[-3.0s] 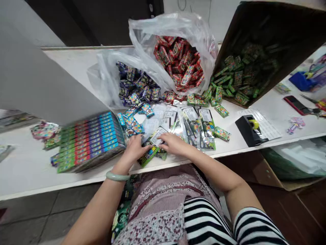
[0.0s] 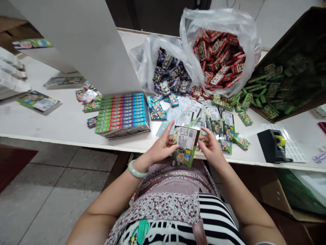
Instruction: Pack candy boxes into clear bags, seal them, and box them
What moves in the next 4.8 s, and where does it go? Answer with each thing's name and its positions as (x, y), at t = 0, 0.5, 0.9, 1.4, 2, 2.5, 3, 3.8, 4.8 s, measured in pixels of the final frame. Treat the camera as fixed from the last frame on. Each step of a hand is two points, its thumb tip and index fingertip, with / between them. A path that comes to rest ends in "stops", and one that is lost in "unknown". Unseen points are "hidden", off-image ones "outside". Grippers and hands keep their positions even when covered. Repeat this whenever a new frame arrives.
clear bag with green and black printed card: (185, 146) (189, 157) (188, 163) (189, 162) (186, 165) (185, 156) (172, 135) (174, 138) (183, 132)
sheet of oval stickers: (288, 142) (288, 142) (288, 142) (288, 142) (288, 142) (288, 142) (283, 143) outside (207, 151)
left hand: (180, 147)/(173, 122) (183, 146)/(181, 129) (183, 136)/(181, 140) (188, 140)/(185, 138) (184, 144)/(183, 142) (186, 132)/(183, 128) (180, 118)/(178, 116) (183, 116)/(181, 113) (216, 140)/(218, 134)
right hand: (197, 142)/(197, 130) (196, 144)/(198, 129) (199, 139)/(202, 141) (196, 142)/(200, 141) (194, 147)/(194, 146) (212, 137)/(210, 131) (289, 144)/(295, 145) outside (228, 141)/(231, 137)

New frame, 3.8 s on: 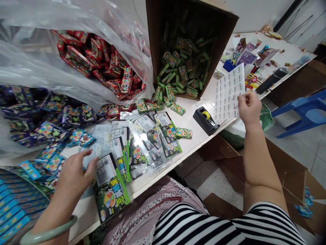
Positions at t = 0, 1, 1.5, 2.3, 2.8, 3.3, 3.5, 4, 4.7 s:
clear bag with green and black printed card: (110, 187) (100, 186) stops
sheet of oval stickers: (230, 94) (143, 186) (148, 189) (154, 189) (154, 189) (156, 188) (156, 188) (156, 184) (157, 184)
left hand: (100, 158)/(95, 155) (145, 167)/(145, 158) (151, 164)/(153, 161) (154, 169)/(154, 170) (154, 167)/(152, 173) (156, 166)/(154, 171) (154, 167)/(153, 167) (149, 168)/(150, 169) (150, 165)/(149, 171)
right hand: (237, 96)/(238, 98) (157, 159)/(161, 149) (158, 162)/(160, 159) (161, 169)/(165, 167) (164, 166)/(162, 168) (159, 167)/(155, 165) (160, 165)/(158, 166) (165, 163)/(163, 166) (159, 163)/(157, 164)

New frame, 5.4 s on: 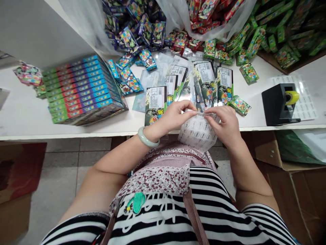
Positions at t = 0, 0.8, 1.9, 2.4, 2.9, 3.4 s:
left hand: (196, 112)/(195, 114) (193, 111)/(194, 109) (193, 113)/(193, 115) (193, 113)/(190, 117) stops
right hand: (206, 115)/(203, 113) (205, 113)/(201, 112) (202, 115)/(202, 116) (197, 115)/(197, 112) (197, 115)/(196, 115) (196, 116)/(196, 118)

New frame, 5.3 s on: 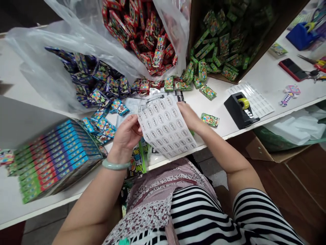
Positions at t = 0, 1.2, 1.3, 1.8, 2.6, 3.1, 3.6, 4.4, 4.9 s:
clear bag with green and black printed card: (137, 158) (137, 158) (137, 158) (137, 158) (118, 166) (119, 195) (126, 189) (130, 186) (138, 178)
sheet of oval stickers: (166, 127) (204, 125) (203, 124) (202, 123) (195, 127) stops
left hand: (142, 115)/(139, 122) (191, 105)/(189, 105) (191, 105)/(189, 105) (192, 104)/(192, 103) (126, 145)/(115, 132) (132, 169)/(135, 158) (130, 156)/(134, 151) (137, 154)/(134, 152) (134, 154)/(137, 148)
right hand: (176, 116)/(172, 109) (213, 106)/(210, 104) (213, 108)/(210, 105) (224, 111)/(226, 111) (123, 156)/(135, 151) (122, 159)/(129, 155) (124, 157)/(135, 152) (130, 155)/(138, 151) (151, 147)/(151, 145)

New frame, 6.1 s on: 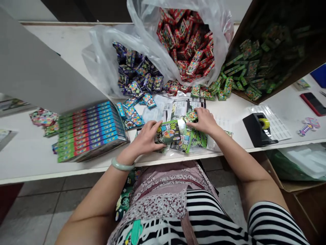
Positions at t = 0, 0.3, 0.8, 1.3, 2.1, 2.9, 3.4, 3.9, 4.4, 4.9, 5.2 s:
clear bag with green and black printed card: (167, 132) (164, 128) (172, 137) (172, 138) (171, 138) (173, 139) (166, 130) (160, 130) (159, 126) (148, 126) (143, 126)
small green candy box: (191, 118) (195, 113) (191, 137) (189, 136) (188, 131) (189, 139) hidden hidden hidden hidden hidden
small red candy box: (195, 63) (195, 63) (195, 63) (195, 63) (195, 63) (195, 63) (195, 63) (193, 63) (186, 108) (169, 129) (179, 115)
left hand: (164, 145)/(163, 122) (164, 141)/(159, 117) (166, 152)/(169, 125) (168, 154)/(172, 127) (169, 155)/(169, 126) (170, 154)/(169, 125) (167, 146)/(161, 119) (161, 144)/(151, 117) (161, 141)/(151, 118) (154, 142)/(143, 120) (150, 142)/(138, 120)
right hand: (187, 123)/(194, 110) (192, 121)/(193, 104) (198, 146)/(184, 138) (195, 144)/(186, 138) (194, 142)/(186, 138) (192, 147)/(183, 142) (184, 114)/(180, 110) (189, 70)/(197, 61) (184, 111)/(185, 109) (174, 134)/(169, 122) (181, 120)/(180, 116)

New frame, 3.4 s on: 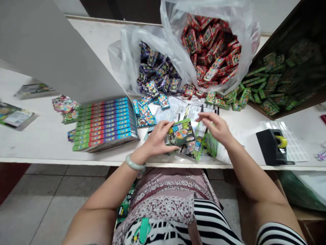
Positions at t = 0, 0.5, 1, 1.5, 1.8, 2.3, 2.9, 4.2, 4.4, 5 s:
clear bag with green and black printed card: (180, 133) (174, 132) (173, 127) (163, 126) (158, 125) (169, 133) (181, 142) (164, 130) (171, 133) (178, 136)
small red candy box: (214, 69) (213, 68) (202, 112) (182, 132) (193, 120) (201, 125) (198, 143) hidden hidden hidden
small purple candy box: (175, 86) (175, 86) (175, 86) (175, 86) (175, 86) (175, 86) (175, 86) (179, 96) (192, 124) (190, 133)
left hand: (178, 148)/(176, 121) (172, 146)/(168, 118) (172, 143)/(167, 118) (166, 144)/(159, 119) (163, 143)/(154, 119) (169, 149)/(164, 124) (176, 158)/(179, 131) (165, 146)/(156, 119) (170, 150)/(165, 122) (176, 153)/(171, 126)
right hand: (201, 119)/(196, 114) (207, 75)/(217, 67) (200, 116)/(200, 114) (186, 137)/(182, 124) (195, 124)/(194, 120) (200, 134)/(197, 117) (198, 152)/(188, 134) (178, 107)/(178, 98) (194, 140)/(189, 129) (190, 150)/(185, 126)

